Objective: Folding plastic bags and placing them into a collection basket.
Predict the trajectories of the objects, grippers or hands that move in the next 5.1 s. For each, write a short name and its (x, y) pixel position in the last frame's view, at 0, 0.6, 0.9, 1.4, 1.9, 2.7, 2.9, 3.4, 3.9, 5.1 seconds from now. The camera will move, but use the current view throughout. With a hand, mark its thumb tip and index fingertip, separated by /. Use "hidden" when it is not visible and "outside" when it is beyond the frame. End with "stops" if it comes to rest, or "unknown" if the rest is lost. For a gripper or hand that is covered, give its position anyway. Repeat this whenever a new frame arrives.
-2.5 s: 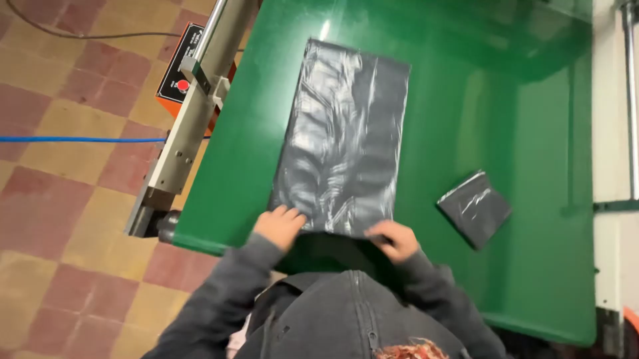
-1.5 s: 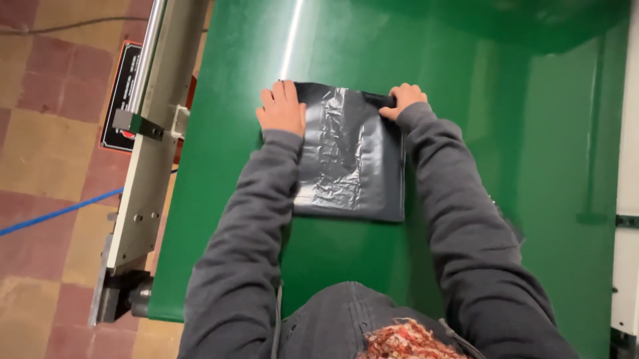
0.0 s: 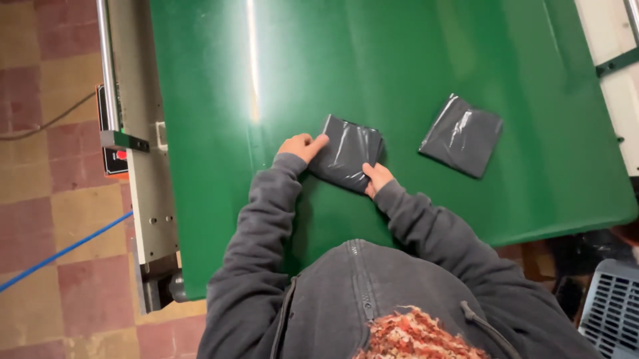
black plastic bag: (346, 153) (496, 129) (488, 114) (492, 121) outside hidden hidden hidden hidden hidden
black plastic bag: (461, 137) (471, 130) (475, 128) (481, 123) (622, 197) hidden hidden hidden hidden hidden
black plastic bag: hidden hidden hidden hidden hidden hidden hidden outside (513, 75) (494, 102)
left hand: (324, 136)/(317, 143) (473, 119)/(464, 110) (471, 102)/(457, 101) (484, 105)/(464, 98) (628, 182)/outside (500, 177)/(493, 173) (484, 178)/(468, 193) (490, 192)/(475, 198) (507, 183)/(511, 152) (456, 65)/(442, 57)
right hand: (367, 165)/(365, 172) (511, 127)/(526, 116) (510, 109)/(532, 96) (511, 117)/(530, 99) outside outside outside (557, 121)/(576, 108) (551, 131)/(581, 124) (550, 65)/(550, 70)

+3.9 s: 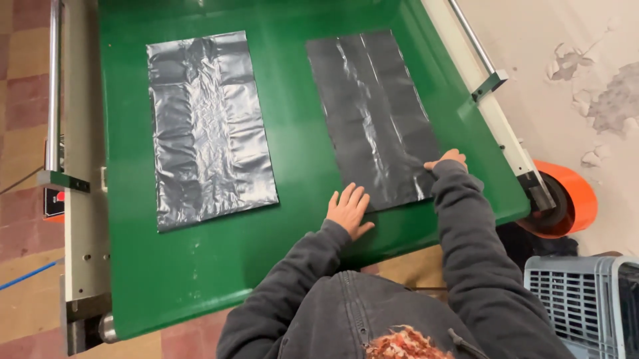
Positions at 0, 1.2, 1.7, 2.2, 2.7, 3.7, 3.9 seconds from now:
black plastic bag: (373, 120) (367, 144) (369, 146) (379, 162) (397, 179) (406, 174) (406, 174)
black plastic bag: (210, 130) (210, 130) (210, 130) (210, 130) (210, 130) (195, 167) (193, 166)
left hand: (370, 225)/(366, 195) (314, 116)/(304, 109) (328, 124)/(311, 119) (314, 154)/(329, 155) (383, 222)/(379, 217) (275, 238)/(251, 214) (250, 239)/(232, 216)
right hand: (426, 165)/(453, 156) (405, 108)/(410, 111) (380, 104)/(380, 91) (427, 169)/(422, 164) (394, 225)/(380, 205) (315, 222)/(308, 206) (259, 211)/(251, 190)

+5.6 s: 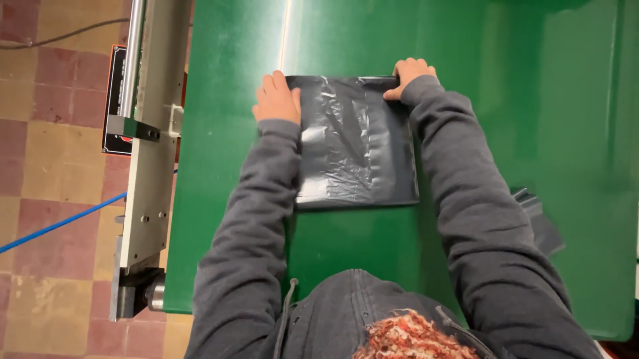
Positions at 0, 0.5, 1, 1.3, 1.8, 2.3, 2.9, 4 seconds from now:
black plastic bag: (539, 221) (539, 221) (539, 221) (539, 221) (539, 221) (539, 221) (539, 221) outside
black plastic bag: (353, 142) (348, 155) (344, 167) (346, 159) (351, 166) (346, 160) (443, 193) outside
left hand: (297, 87)/(280, 80) (255, 124)/(297, 120) (288, 210)/(273, 180) (292, 220)/(297, 211) (335, 251)/(328, 240) (351, 178)/(335, 169) (506, 226)/(505, 214) (576, 273)/(592, 262)
right hand: (386, 98)/(398, 80) (411, 169)/(405, 164) (398, 233)/(394, 230) (384, 249)/(375, 231) (339, 261)/(329, 251) (380, 198)/(377, 203) (534, 246)/(569, 243) outside

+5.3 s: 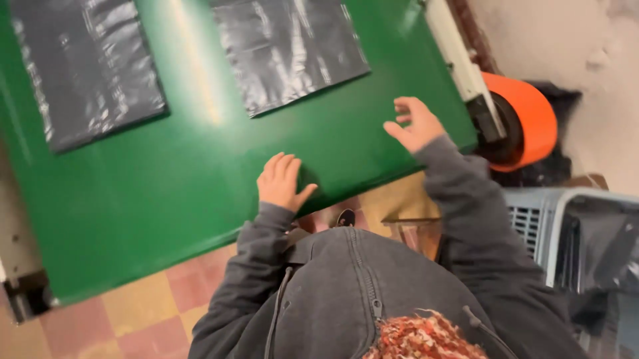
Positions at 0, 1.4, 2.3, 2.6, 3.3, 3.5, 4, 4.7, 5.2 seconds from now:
black plastic bag: (290, 45) (309, 55) (302, 100) (301, 102) (309, 127) (318, 130) (325, 137) (328, 127) (328, 127)
black plastic bag: (88, 62) (88, 62) (88, 62) (88, 62) (88, 62) (88, 62) (88, 62) (65, 83) (63, 78)
left hand: (313, 186)/(297, 159) (281, 159)/(278, 144) (244, 69)/(235, 72) (281, 92)/(269, 88) (285, 171)/(276, 148) (286, 168)/(286, 155) (295, 130)/(301, 144) (208, 140)/(175, 117) (187, 123)/(175, 123)
right hand: (391, 125)/(401, 101) (418, 110)/(415, 100) (325, 53)/(329, 21) (324, 59)/(325, 47) (358, 147)/(348, 133) (323, 167)/(311, 151) (345, 158)/(345, 154) (228, 94)/(225, 88) (195, 137)/(177, 104)

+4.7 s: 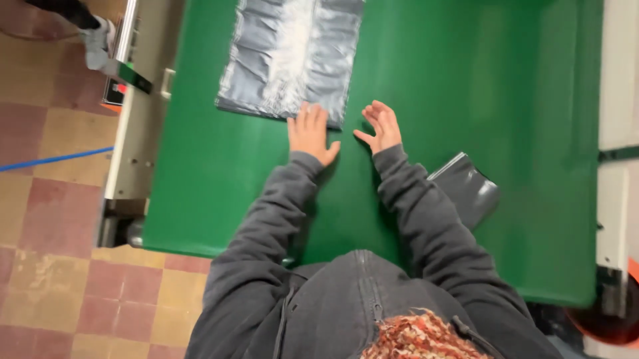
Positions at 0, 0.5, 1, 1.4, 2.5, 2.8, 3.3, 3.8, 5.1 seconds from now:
black plastic bag: (465, 189) (465, 189) (465, 189) (465, 189) (465, 189) (465, 189) (465, 189) (465, 189) (508, 268)
black plastic bag: (292, 52) (288, 45) (320, 125) (340, 148) (337, 173) (334, 194) (360, 213) (368, 188) (622, 308)
left hand: (337, 143)/(323, 110) (321, 118)/(312, 113) (266, 214)/(265, 203) (305, 103)/(298, 96) (256, 133)/(300, 140) (277, 186)/(267, 167) (326, 245)/(325, 238) (339, 164)/(326, 158) (488, 242)/(494, 228)
right hand: (382, 112)/(376, 103) (330, 137)/(335, 101) (398, 223)/(398, 212) (404, 131)/(409, 125) (392, 178)/(385, 170) (391, 199)/(385, 191) (333, 248)/(319, 236) (370, 196)/(367, 192) (526, 254)/(596, 234)

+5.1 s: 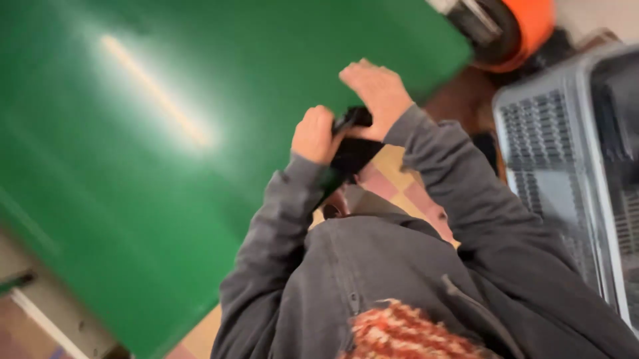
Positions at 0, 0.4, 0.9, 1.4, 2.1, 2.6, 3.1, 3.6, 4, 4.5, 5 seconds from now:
black plastic bag: (351, 148) (455, 184) (574, 192) hidden hidden hidden hidden hidden hidden hidden hidden
black plastic bag: (351, 145) (463, 180) (580, 188) hidden hidden hidden hidden hidden hidden hidden hidden
black plastic bag: hidden hidden (346, 87) (346, 87) (310, 112) (305, 97) (283, 124) (282, 105) (276, 122) (304, 138) (329, 117)
left hand: (343, 132)/(331, 120) (381, 192)/(376, 168) (322, 217)/(326, 217) (371, 202)/(350, 184) (331, 183)/(328, 176) (333, 180)/(330, 174) (251, 147)/(247, 144) (230, 105)/(218, 108) (235, 132)/(265, 117) (293, 171)/(252, 166) (346, 136)/(344, 134)
right hand: (344, 128)/(344, 72) (493, 185)/(500, 184) (586, 203)/(589, 204) (598, 186)/(595, 164) (406, 106)/(419, 79) (408, 65)/(419, 46) (387, 33)/(366, 44) (299, 48)/(287, 16) (307, 73)/(298, 70) (376, 109)/(364, 109) (367, 152)/(351, 153)

